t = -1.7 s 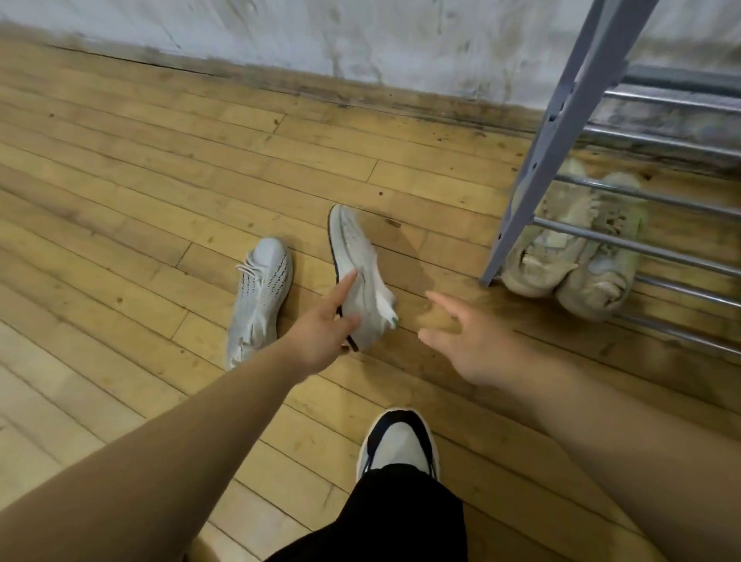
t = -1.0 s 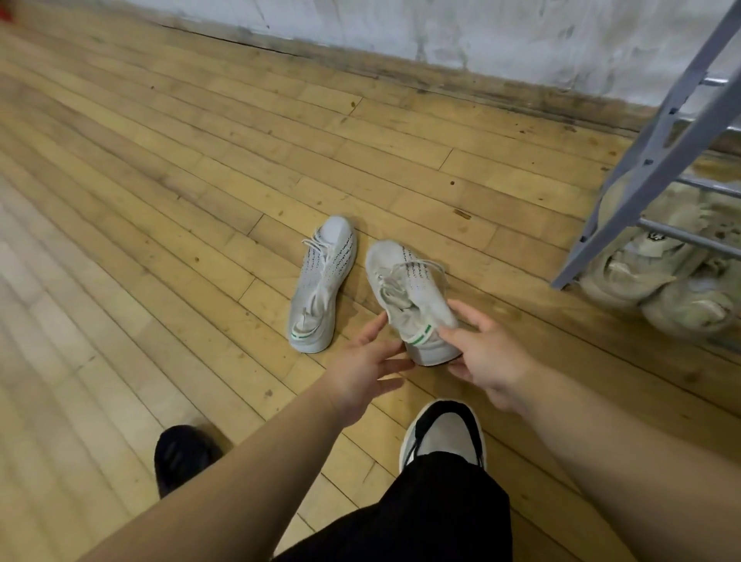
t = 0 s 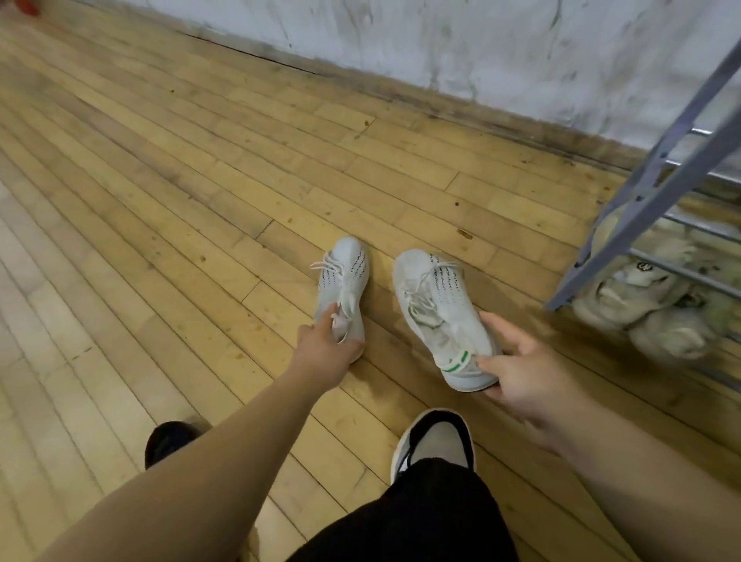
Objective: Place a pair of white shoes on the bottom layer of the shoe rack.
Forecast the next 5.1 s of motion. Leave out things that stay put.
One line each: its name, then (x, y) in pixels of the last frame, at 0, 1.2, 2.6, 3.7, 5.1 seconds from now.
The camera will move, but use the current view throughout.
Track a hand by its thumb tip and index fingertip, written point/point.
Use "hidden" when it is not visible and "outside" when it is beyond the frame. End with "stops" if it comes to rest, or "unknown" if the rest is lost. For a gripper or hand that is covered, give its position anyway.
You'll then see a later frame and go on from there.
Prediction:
white knit sneaker with green heel stripe: (442, 319) outside outside outside outside
white knit sneaker with green heel stripe: (343, 290) (695, 267) (697, 193) (726, 166) (726, 166)
left hand: (360, 337)/(335, 301) (731, 388)/(716, 278) (722, 270)/(714, 195) unknown
right hand: (476, 362)/(469, 312) outside outside unknown

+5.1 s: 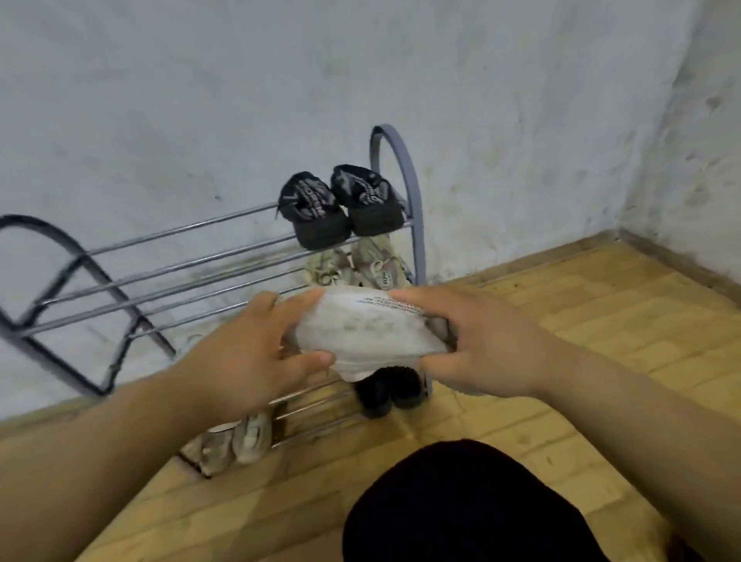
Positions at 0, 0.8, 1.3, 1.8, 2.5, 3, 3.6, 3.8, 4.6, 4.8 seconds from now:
white sneaker with black lettering: (368, 331) outside outside outside (189, 421) (225, 313) (183, 317) (176, 319) (202, 309) (208, 309)
white sneaker with black lettering: hidden outside outside outside (7, 540) (82, 392) (96, 390) (103, 397) (104, 378) (124, 365)
left hand: (333, 351)/(323, 281) outside outside outside (109, 521)/(156, 426) (179, 396)/(222, 343) (187, 419)/(241, 381) (200, 426)/(256, 397) (208, 413)/(178, 343) (194, 385)/(160, 342)
right hand: (422, 359)/(391, 287) outside outside outside (215, 408)/(221, 357) (241, 319)/(255, 293) (195, 331)/(189, 312) (196, 348)/(185, 329) (204, 334)/(226, 302) (198, 323)/(219, 298)

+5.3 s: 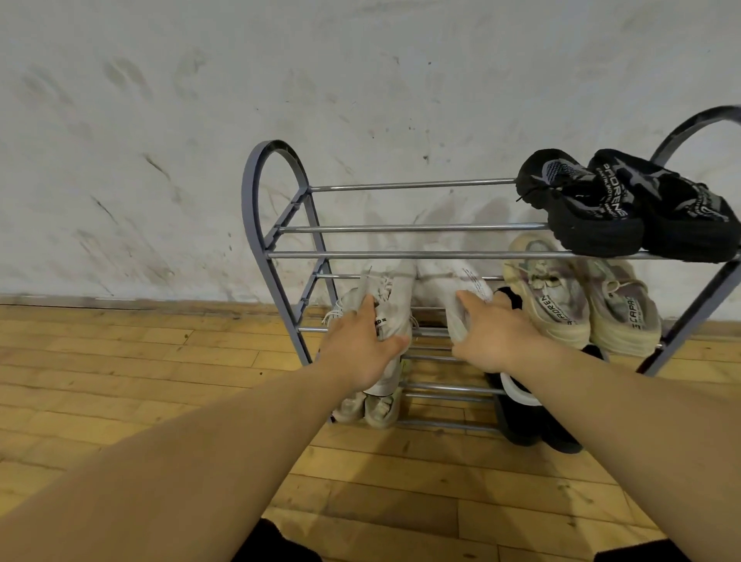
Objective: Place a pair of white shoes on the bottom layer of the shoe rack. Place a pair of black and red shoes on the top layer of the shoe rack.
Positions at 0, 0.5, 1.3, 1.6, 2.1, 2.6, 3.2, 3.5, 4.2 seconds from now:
white sneaker with black lettering: (459, 292) (442, 287) (400, 285) (382, 284) (381, 290) (388, 298) stops
white sneaker with black lettering: (387, 301) (355, 284) (334, 285) (331, 285) (332, 285) (329, 298) stops
left hand: (410, 332)/(368, 293) (360, 315)/(334, 286) (336, 319)/(310, 295) (336, 320)/(308, 294) (342, 323)/(317, 302) (585, 388)/(552, 316) outside outside outside
right hand: (456, 349)/(461, 301) (422, 332)/(443, 294) (373, 321)/(399, 284) (352, 323)/(377, 289) (365, 343)/(386, 286) (661, 434)/(647, 366) outside outside outside

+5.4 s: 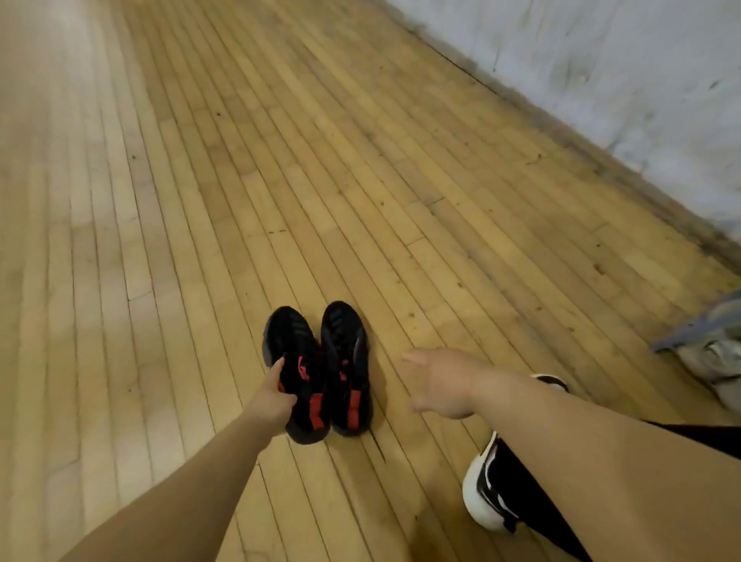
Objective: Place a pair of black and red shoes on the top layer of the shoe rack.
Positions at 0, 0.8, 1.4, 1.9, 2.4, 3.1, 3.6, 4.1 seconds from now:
black and red shoe: (346, 367) (346, 367) (407, 352) (426, 350) (635, 273) hidden hidden hidden
black and red shoe: (296, 371) (371, 359) (369, 359) (372, 361) (488, 259) hidden outside outside
left hand: (295, 397)/(296, 354) (366, 387)/(361, 348) (361, 386)/(359, 349) (362, 378)/(362, 345) (469, 280)/(463, 239) unknown
right hand: (412, 403)/(401, 352) (429, 415)/(429, 385) (424, 417)/(425, 408) (441, 384)/(444, 385) (601, 235)/(589, 222) unknown

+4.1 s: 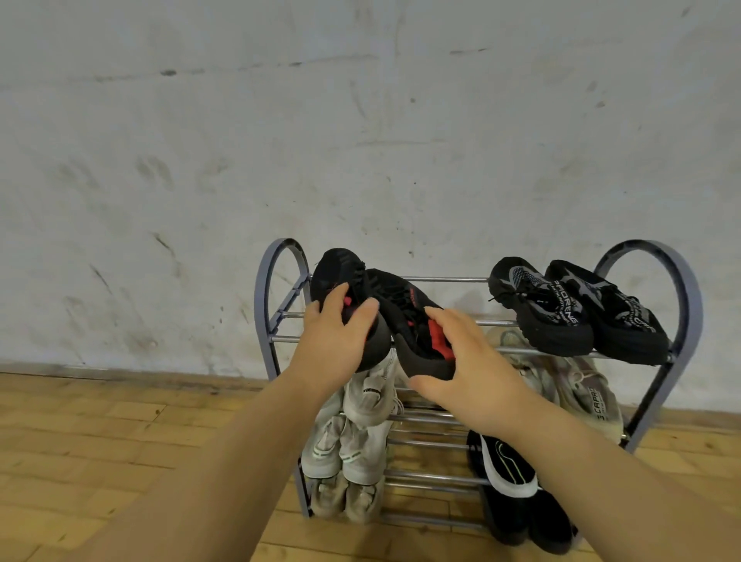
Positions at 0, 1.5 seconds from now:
black and red shoe: (411, 322) (393, 301)
black and red shoe: (347, 304) (309, 297)
left hand: (372, 298)/(348, 280) (311, 326)/(291, 293)
right hand: (409, 377)/(424, 305) (376, 332)/(410, 290)

